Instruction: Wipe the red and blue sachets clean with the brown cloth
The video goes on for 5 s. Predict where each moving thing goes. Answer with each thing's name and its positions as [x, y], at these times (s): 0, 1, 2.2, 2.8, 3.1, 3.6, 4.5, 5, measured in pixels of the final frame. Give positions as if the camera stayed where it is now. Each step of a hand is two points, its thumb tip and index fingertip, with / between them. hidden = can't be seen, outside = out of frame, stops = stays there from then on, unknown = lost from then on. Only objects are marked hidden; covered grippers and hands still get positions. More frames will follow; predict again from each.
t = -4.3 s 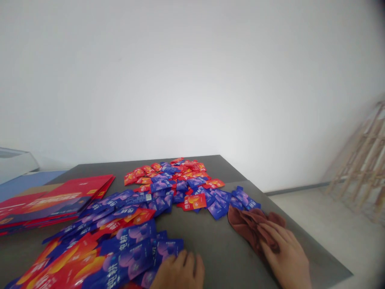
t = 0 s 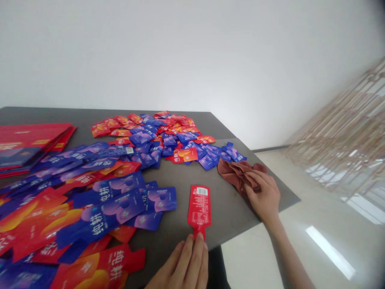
brown cloth: [241, 175] [204, 204] [197, 201] [218, 168] [225, 172] stops
red sachet: [200, 208] [199, 221] [198, 224] [200, 207] [199, 208] [199, 207] [207, 203] [197, 195]
left hand: [197, 272]/[205, 248] [205, 269]/[205, 247] [204, 270]/[205, 247] [205, 268]/[206, 244] [204, 263]/[207, 238] [207, 268]/[207, 245] [192, 255]/[212, 219] [183, 246]/[195, 218]
right hand: [246, 182]/[245, 175] [211, 220]/[201, 212] [207, 218]/[195, 212] [226, 171]/[225, 166] [234, 176]/[234, 171] [234, 176]/[234, 171] [231, 176]/[230, 172] [231, 176]/[229, 172]

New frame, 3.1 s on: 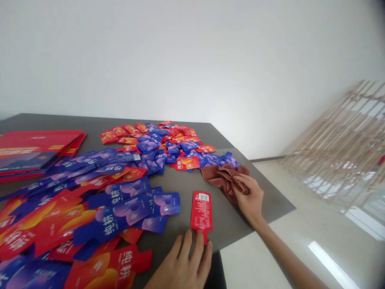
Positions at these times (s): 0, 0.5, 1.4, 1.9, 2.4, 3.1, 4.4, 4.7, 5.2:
red sachet: [202, 213] [201, 213] [210, 207] [200, 200] [199, 202] stops
left hand: [207, 266]/[209, 243] [210, 272]/[209, 250] [196, 256]/[215, 221] [187, 249]/[198, 221] unknown

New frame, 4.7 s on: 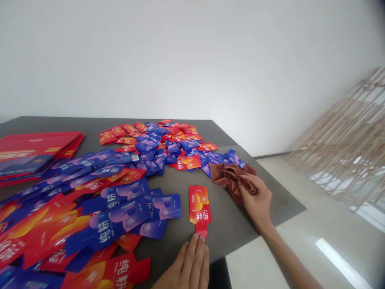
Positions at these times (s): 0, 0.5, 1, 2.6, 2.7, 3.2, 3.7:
brown cloth: [232, 178] [232, 178] [229, 178] [202, 192] [199, 201] [205, 174] [213, 183]
red sachet: [200, 207] [199, 206] [199, 205] [199, 214] [201, 230] [200, 218] [200, 206]
right hand: [240, 183]/[240, 178] [240, 183]/[240, 178] [230, 187]/[229, 181] [203, 201]/[201, 196] [198, 214]/[193, 207] [209, 182]/[205, 178] [221, 202]/[209, 184]

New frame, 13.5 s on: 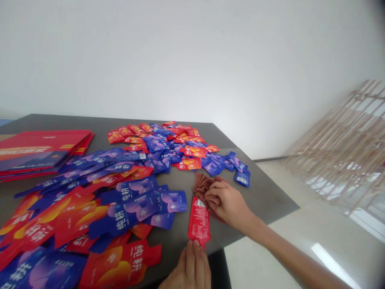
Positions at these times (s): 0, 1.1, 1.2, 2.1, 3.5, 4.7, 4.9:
brown cloth: [208, 191] [221, 182] stops
left hand: [197, 263]/[202, 250] [196, 272]/[203, 252] [196, 272]/[203, 252] [199, 266]/[203, 251] [200, 262]/[202, 250] stops
right hand: [212, 199]/[205, 202] [224, 190]/[221, 185] stops

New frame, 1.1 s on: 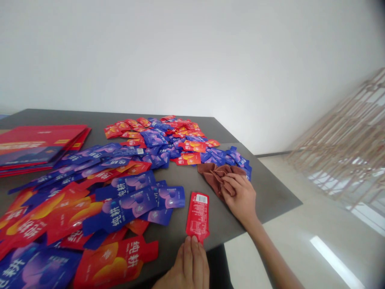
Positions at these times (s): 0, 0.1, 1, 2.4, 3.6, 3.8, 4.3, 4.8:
left hand: [194, 267]/[201, 248] [194, 267]/[201, 248] [197, 262]/[201, 246] [198, 257]/[201, 246] [200, 255]/[200, 246] stops

